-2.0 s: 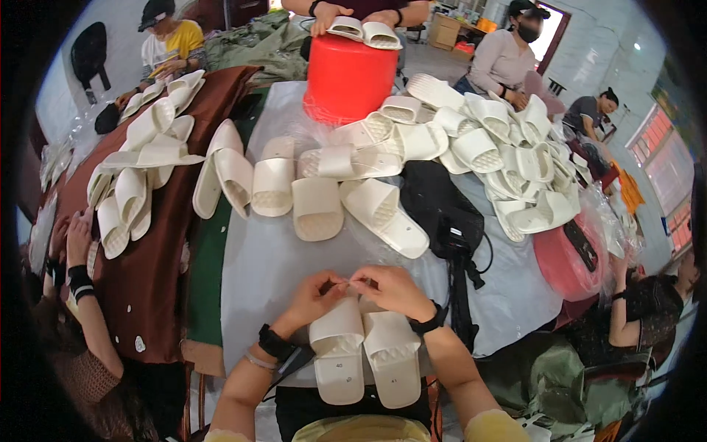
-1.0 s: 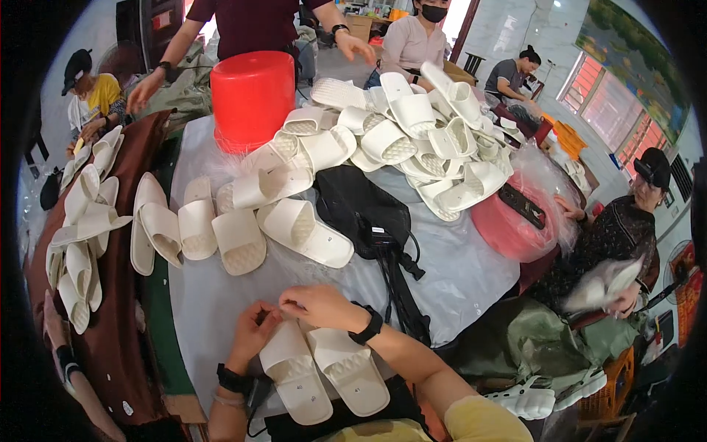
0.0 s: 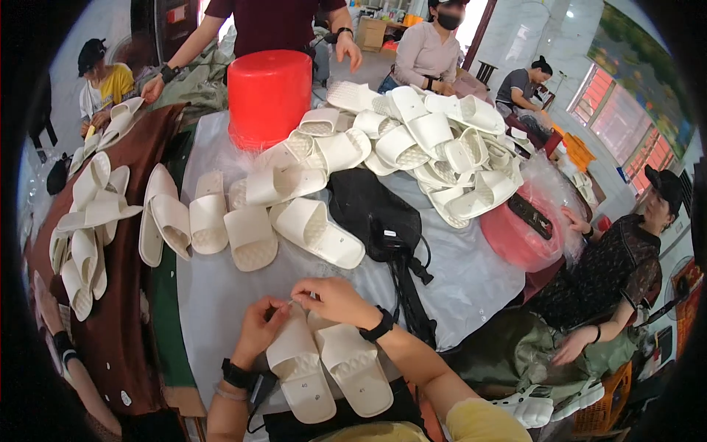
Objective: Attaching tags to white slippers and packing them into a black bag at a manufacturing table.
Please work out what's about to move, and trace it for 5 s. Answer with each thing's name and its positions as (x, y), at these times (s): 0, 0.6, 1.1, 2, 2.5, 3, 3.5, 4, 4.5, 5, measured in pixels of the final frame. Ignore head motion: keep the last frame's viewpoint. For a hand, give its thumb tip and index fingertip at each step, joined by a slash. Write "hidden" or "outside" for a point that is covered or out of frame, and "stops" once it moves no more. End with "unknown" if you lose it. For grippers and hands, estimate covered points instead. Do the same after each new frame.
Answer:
left hand: (286, 309)/(287, 308) (285, 310)/(284, 310) (284, 309)/(284, 310) (293, 309)/(293, 308) (295, 310)/(295, 310) (295, 310)/(295, 310) (296, 309)/(296, 309) (294, 308)/(294, 308) (275, 301)/(276, 296) (273, 295)/(273, 292)

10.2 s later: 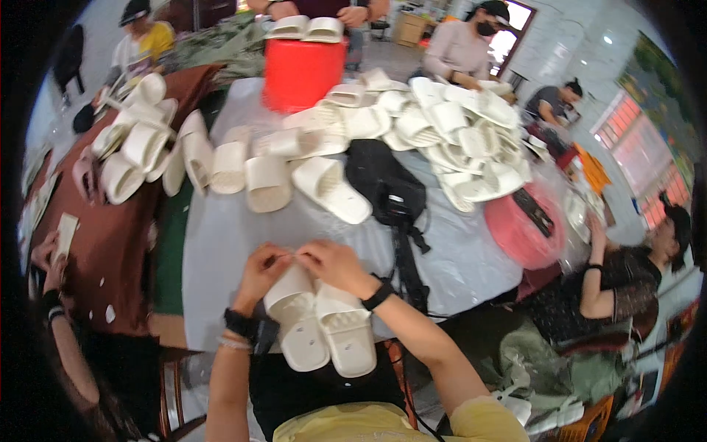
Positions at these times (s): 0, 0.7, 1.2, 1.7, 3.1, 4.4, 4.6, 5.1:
left hand: (289, 259)/(288, 258) (285, 261)/(282, 262) (286, 264)/(282, 263) (281, 263)/(277, 265) (245, 245)/(250, 248) (281, 186)/(265, 148) (264, 183)/(266, 158) (325, 182)/(307, 155)
right hand: (303, 259)/(303, 254) (298, 258)/(301, 253) (294, 265)/(296, 261) (294, 265)/(297, 259) (315, 245)/(304, 238) (283, 295)/(277, 284) stops

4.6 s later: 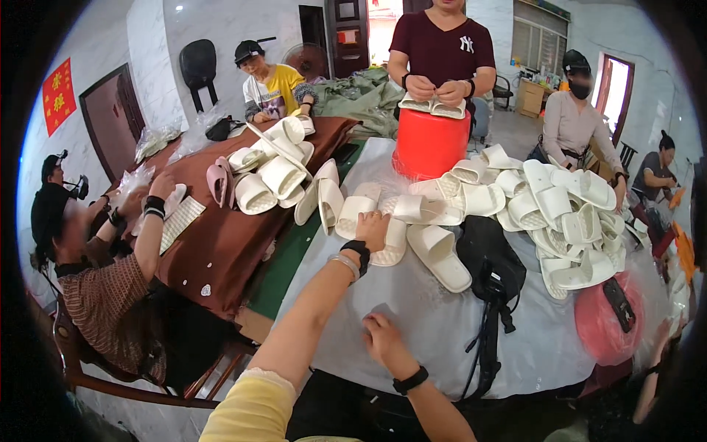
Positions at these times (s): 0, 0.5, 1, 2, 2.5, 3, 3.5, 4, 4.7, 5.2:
white slipper: (440, 256) (441, 260) (420, 201) (320, 423) (319, 427) (347, 347) (354, 349) (367, 355) (360, 354) (360, 354)
white slipper: (421, 210) (421, 210) (411, 252) (381, 356) (380, 358) (419, 336) (400, 342) (408, 359) stops
left hand: (382, 235)/(388, 214) (437, 246)/(425, 219) (409, 181)/(409, 153) (332, 419)/(366, 412) (326, 420)/(364, 412) (338, 352)/(333, 314) (337, 355)/(325, 327) (346, 362)/(338, 332) (330, 367)/(323, 349) (318, 366)/(327, 363)
right hand: (367, 335)/(366, 323) (366, 336)/(364, 324) (386, 318)/(399, 298) (404, 366)/(393, 363) (382, 379)/(384, 362) (391, 364)/(408, 345) (408, 386)/(417, 361) (459, 326)/(467, 314) (411, 413)/(410, 406) outside

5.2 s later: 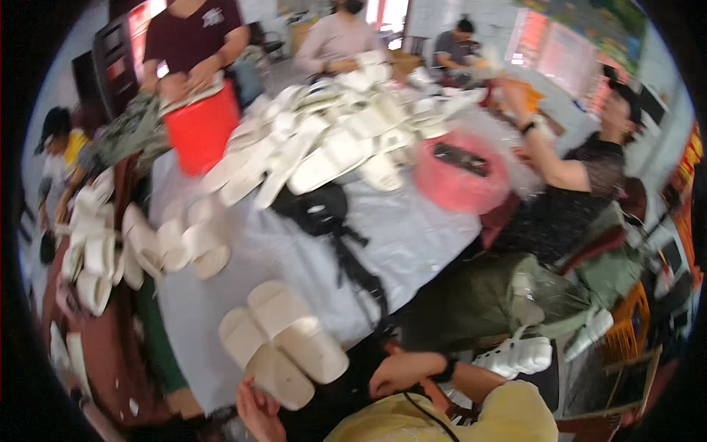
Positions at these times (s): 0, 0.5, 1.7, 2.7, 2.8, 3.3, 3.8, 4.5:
thin plastic tag fastener: hidden hidden (344, 316) (232, 312) (238, 296) (262, 320) (266, 316) hidden
left hand: (248, 393)/(252, 383) (285, 380)/(300, 372) (316, 399)/(333, 393) (272, 349)/(277, 343) (274, 360)/(279, 353) (256, 331)/(258, 327) (262, 295)/(263, 293) (265, 315)/(273, 310)
right hand: (380, 396)/(373, 395) (367, 301)/(362, 309) (347, 297)/(348, 304) (231, 315)/(239, 310) (240, 300)/(243, 296) (270, 324)/(265, 317) (281, 333)/(276, 342) (279, 313)/(276, 322)

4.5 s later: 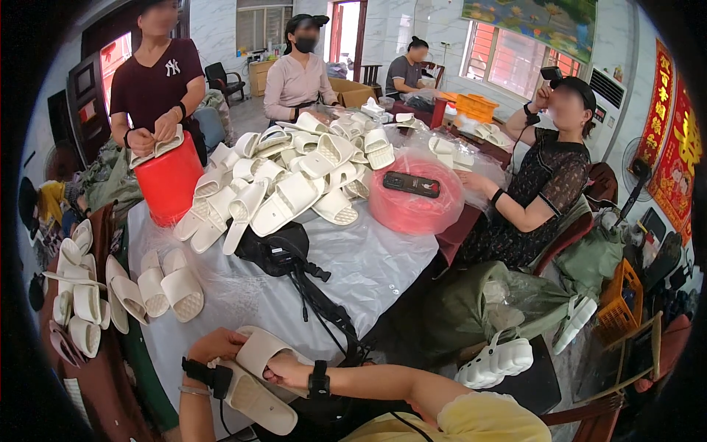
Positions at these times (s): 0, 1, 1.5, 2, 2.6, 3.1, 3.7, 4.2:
white slipper: (276, 360) (284, 364) (275, 374) stops
thin plastic tag fastener: hidden hidden (223, 331) (210, 353) (234, 340) (238, 346) (243, 339) (239, 336)
left hand: (245, 352)/(252, 347) (257, 350)/(263, 345) (229, 334)/(229, 333) (210, 350)/(196, 350) (235, 345)/(230, 345) (236, 343)/(232, 343) (244, 351)/(241, 341) (239, 351)/(238, 344)
right hand: (258, 350)/(256, 358) (268, 360)/(266, 363) (262, 340)/(257, 330) (269, 303)/(266, 306) (240, 338)/(239, 337) (245, 346)/(239, 345) (247, 329)/(244, 330) (248, 331)/(245, 334)

